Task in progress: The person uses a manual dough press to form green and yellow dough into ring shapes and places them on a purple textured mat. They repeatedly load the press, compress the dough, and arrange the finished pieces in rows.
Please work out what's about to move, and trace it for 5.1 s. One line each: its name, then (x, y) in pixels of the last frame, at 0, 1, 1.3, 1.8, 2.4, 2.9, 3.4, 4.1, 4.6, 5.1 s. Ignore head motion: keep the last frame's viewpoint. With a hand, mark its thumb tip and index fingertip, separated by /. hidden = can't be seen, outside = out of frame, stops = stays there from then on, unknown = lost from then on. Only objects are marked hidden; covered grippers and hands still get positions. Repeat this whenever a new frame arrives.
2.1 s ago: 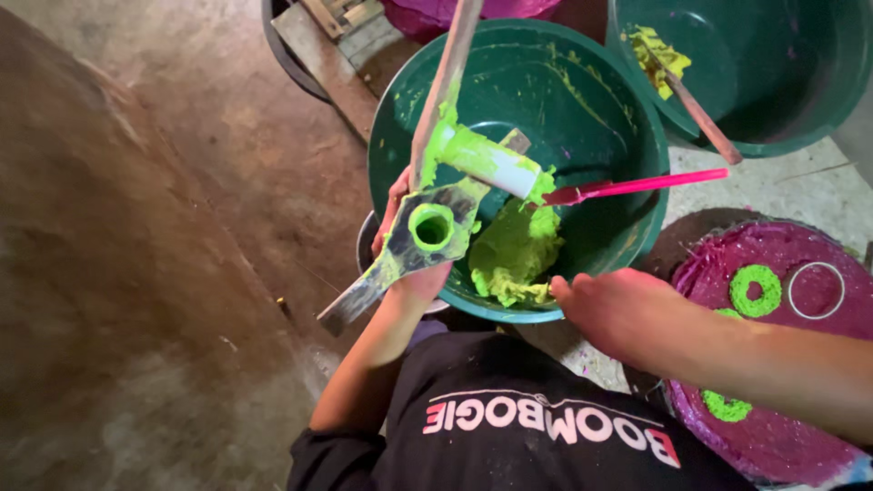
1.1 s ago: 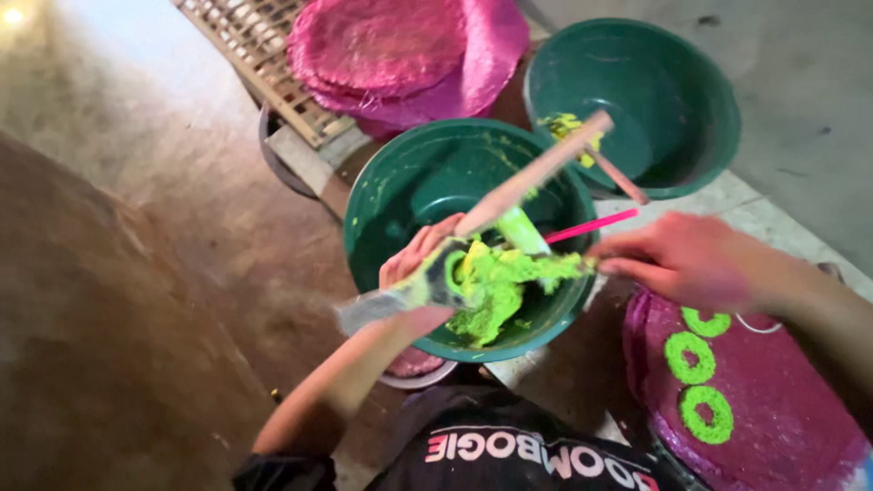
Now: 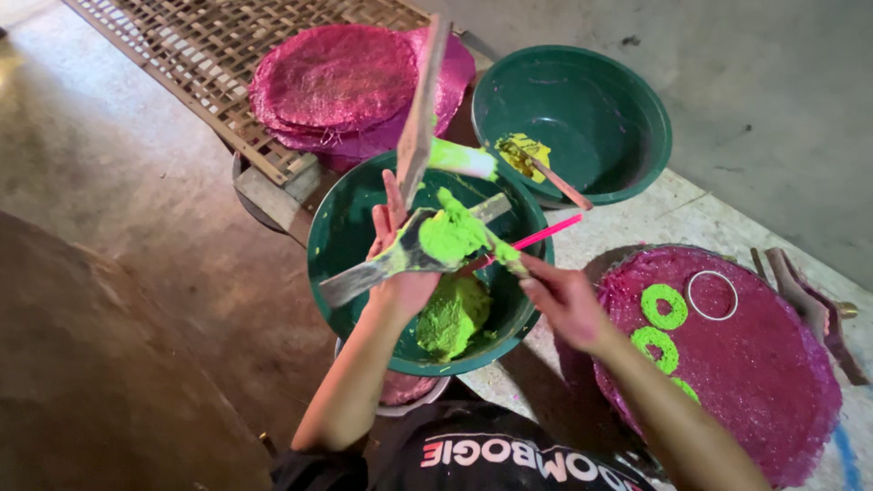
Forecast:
dough press base with brass barrel: (430, 245) (394, 258) (400, 273) (376, 272) (379, 284) (397, 284) (374, 246) (416, 270) (582, 381) (732, 382)
wooden press handle with white plunger: (428, 143) (456, 196) (457, 201) (423, 185) (426, 224) (447, 217) (392, 173) (458, 185) (727, 464) (808, 432)
wooden spatula with green dough: (502, 251) (567, 258) (544, 237) (506, 275) (476, 291) (451, 289) (453, 303) (487, 316) stops
left hand: (441, 248)/(434, 213) (413, 289)/(421, 262) (410, 302)/(426, 263) (345, 239)/(368, 213) (413, 295)/(399, 239) (411, 278)/(404, 243) (408, 250)/(358, 193) (426, 301)/(444, 276) (610, 395)/(608, 377) (749, 440)/(795, 420)
right hand: (524, 289)/(515, 259) (592, 289)/(573, 264) (574, 269)/(565, 241) (541, 285)/(520, 279) (557, 322)/(520, 281) (507, 312)/(500, 298) (480, 325)/(465, 298) (502, 291)/(487, 254) (736, 467)/(733, 448) outside/(784, 440)

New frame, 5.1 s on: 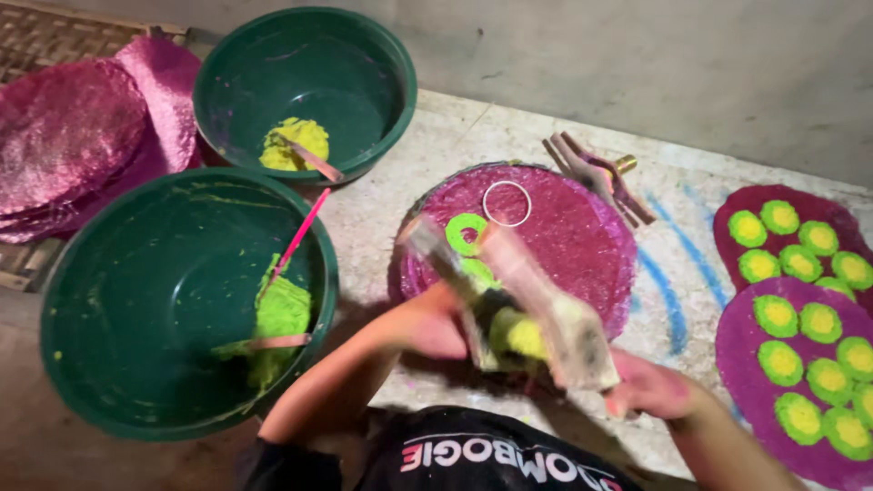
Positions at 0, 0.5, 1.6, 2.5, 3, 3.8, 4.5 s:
dough press base with brass barrel: (480, 314) (651, 299) (641, 265) (543, 264) (505, 234) (489, 222) (614, 258)
wooden press handle with white plunger: (552, 325) (718, 331) (718, 293) (592, 237) (538, 216) (517, 212) (684, 264)
white plastic ring: (506, 203) (506, 203) (499, 244) (495, 256) (495, 256) (495, 256) (499, 249)
round tray with purple mats: (516, 259) (512, 273) (534, 245) stops
left hand: (497, 363)/(524, 327) (431, 202)/(433, 196) (493, 268)/(494, 263) (478, 195)/(498, 162) (426, 159)/(445, 151) (421, 142)/(440, 144) (498, 283)/(503, 212)
right hand: (584, 412)/(547, 336) (681, 401)/(630, 351) (670, 354)/(623, 321) (653, 274)/(604, 296) (583, 233)/(561, 265) (551, 237)/(539, 262) (700, 309)/(616, 298)

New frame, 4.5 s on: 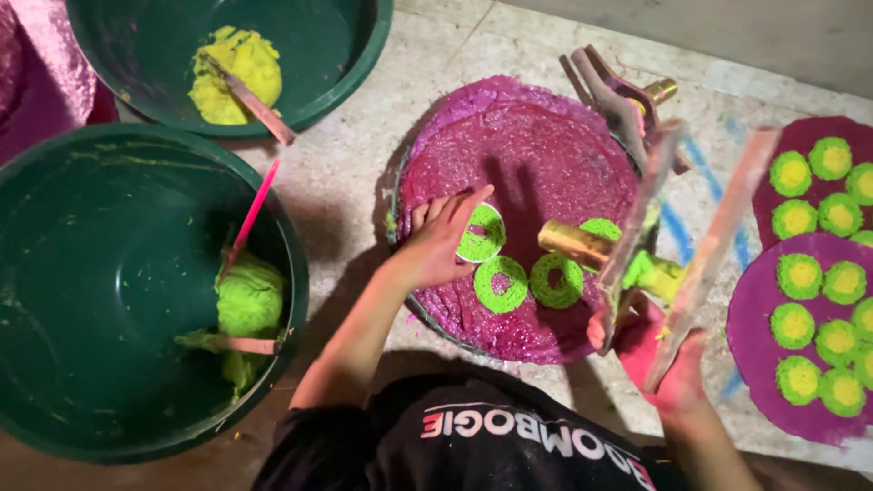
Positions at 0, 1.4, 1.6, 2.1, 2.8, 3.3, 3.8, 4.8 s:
dough press base with brass barrel: (614, 256) (503, 209) (472, 165) (469, 154) (507, 155) (644, 163) (710, 249) (538, 245)
wooden press handle with white plunger: (698, 273) (539, 181) (500, 139) (495, 134) (533, 136) (709, 166) (779, 263) (559, 221)
white plastic ring: (477, 232) (451, 179) (451, 179) (451, 179) (451, 179) (461, 188) (533, 235) (536, 259)
left hand: (474, 270)/(484, 187) (401, 87)/(448, 87) (365, 62)/(390, 74) (385, 76)/(398, 78) (399, 79)/(436, 71) (482, 216)/(446, 140) (535, 261)/(530, 187) (470, 136)/(477, 161)
right hand: (711, 335)/(610, 299) (580, 194)/(547, 234) (543, 154)/(538, 199) (526, 154)/(544, 191) (577, 147)/(583, 181) (724, 231)/(638, 225) (775, 332)/(676, 299) (600, 240)/(605, 289)

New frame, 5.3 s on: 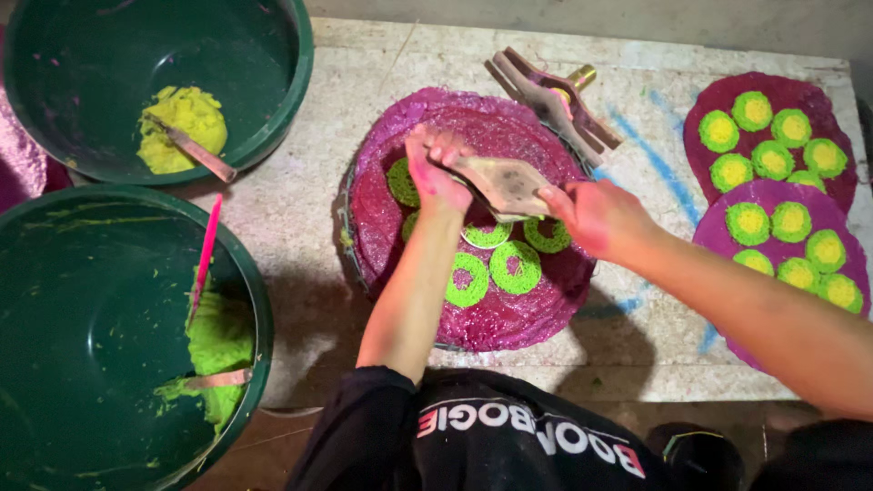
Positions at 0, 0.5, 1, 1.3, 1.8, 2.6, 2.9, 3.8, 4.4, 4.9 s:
dough press base with brass barrel: (498, 207) (511, 217) (632, 200) (678, 233) (489, 362) outside outside outside outside outside
wooden press handle with white plunger: (509, 184) (528, 195) (674, 188) (729, 222) (529, 345) outside outside outside outside outside
wooden spatula with green dough: (210, 381) (210, 381) (210, 381) (210, 381) (210, 381) (210, 381) (212, 373) (218, 350) (265, 408) (105, 363)
white plastic ring: (486, 225) (486, 225) (493, 222) (492, 194) (447, 181) stops
left hand: (418, 126)/(427, 148) (450, 132)/(448, 156) (496, 257)/(497, 174) (494, 228)/(484, 144) (512, 275)/(557, 274) outside outside outside outside (16, 463)/outside
right hand: (544, 194)/(564, 216) (567, 199)/(582, 230) (707, 248)/(644, 267) (735, 296)/(661, 298) (566, 398)/(586, 356) outside outside (212, 379)/(190, 359) (230, 433)/(241, 418) (70, 399)/(60, 379)

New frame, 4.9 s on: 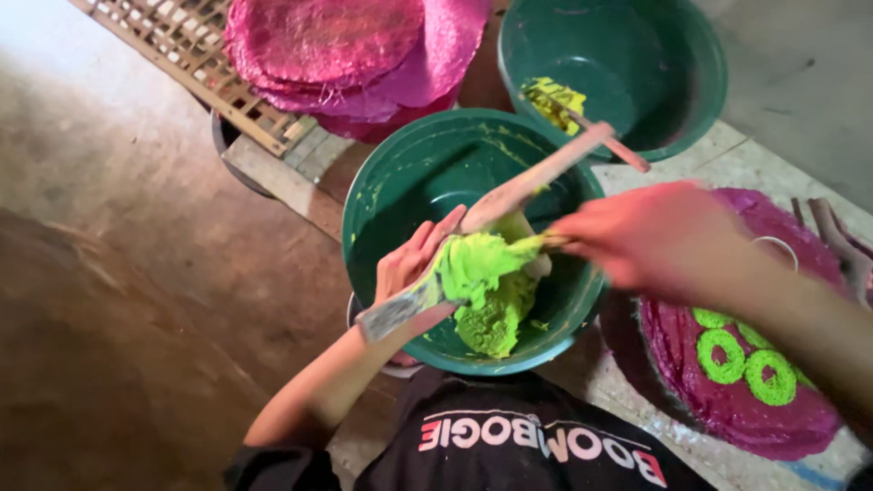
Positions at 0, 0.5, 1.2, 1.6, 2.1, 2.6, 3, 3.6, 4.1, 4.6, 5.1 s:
dough press base with brass barrel: (443, 280) (432, 263) (441, 250) (370, 224) (399, 204) (420, 190) (404, 178) (587, 317) (780, 404) outside outside
wooden press handle with white plunger: (505, 202) (489, 189) (502, 166) (401, 133) (421, 93) (440, 96) (437, 101) (790, 283) (845, 449) outside outside
wooden spatula with green dough: (529, 245) (514, 261) (504, 241) (510, 213) (500, 215) (494, 237) (539, 269) (565, 278) (591, 287) stops
round tray with purple mats: (750, 325) (750, 325) (750, 325) (750, 325) (750, 325) (750, 325) (750, 325) (750, 325) (750, 325) (726, 299) (725, 301)
left hand: (463, 278)/(463, 226) (448, 259)/(445, 201) (465, 253)/(460, 209) (404, 205)/(390, 163) (438, 191)/(415, 148) (437, 179)/(399, 113) (428, 182)/(394, 118) (598, 368)/(629, 319) (780, 462)/(816, 434) (699, 201)/(688, 173) (620, 299)/(605, 282)
right hand: (592, 262)/(569, 243) (608, 294)/(577, 269) (567, 268)/(552, 253) (603, 268)/(584, 232) (545, 257)/(527, 222) (534, 264)/(516, 234) (583, 291)/(565, 288) (863, 314)/(760, 201) (832, 477)/outside outside outside

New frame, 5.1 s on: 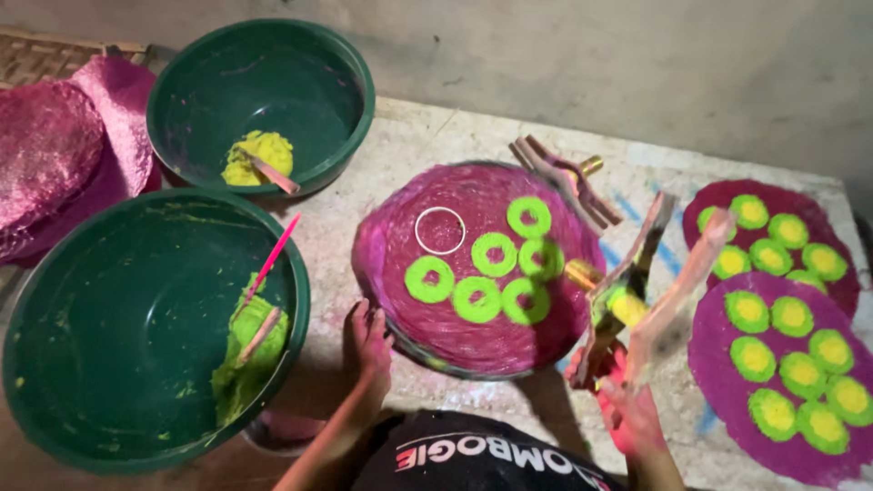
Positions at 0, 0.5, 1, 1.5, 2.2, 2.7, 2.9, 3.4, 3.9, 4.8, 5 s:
dough press base with brass barrel: (608, 291) (601, 294) (608, 299) (484, 316) (464, 278) (462, 248) (453, 259) (576, 258) (605, 265) (418, 237) (426, 227)
wooden press handle with white plunger: (662, 314) (655, 313) (664, 323) (534, 293) (487, 257) (488, 244) (483, 254) (629, 248) (659, 269) (436, 218) (445, 211)
white plastic ring: (439, 230) (439, 230) (460, 290) (463, 285) (463, 285) (463, 285) (463, 285) (465, 273) (432, 229) (420, 244) (420, 244)
left hand: (379, 313)/(368, 301) (403, 311)/(361, 281) (464, 320)/(440, 250) (406, 209)/(479, 188) (378, 207)/(402, 200) (392, 179)/(411, 185) (384, 189)/(405, 193) (472, 312)/(453, 238) (444, 265)/(416, 200) (326, 171)/(352, 187) (348, 169)/(364, 187)
right hand: (606, 383)/(593, 342) (596, 380)/(580, 342) (594, 389)/(590, 348) (579, 332)/(532, 354) (529, 275)/(525, 315) (522, 267)/(521, 284) (519, 279)/(515, 302) (668, 299)/(608, 308) (678, 318)/(608, 311) (464, 229)/(485, 260) (472, 223)/(502, 246)

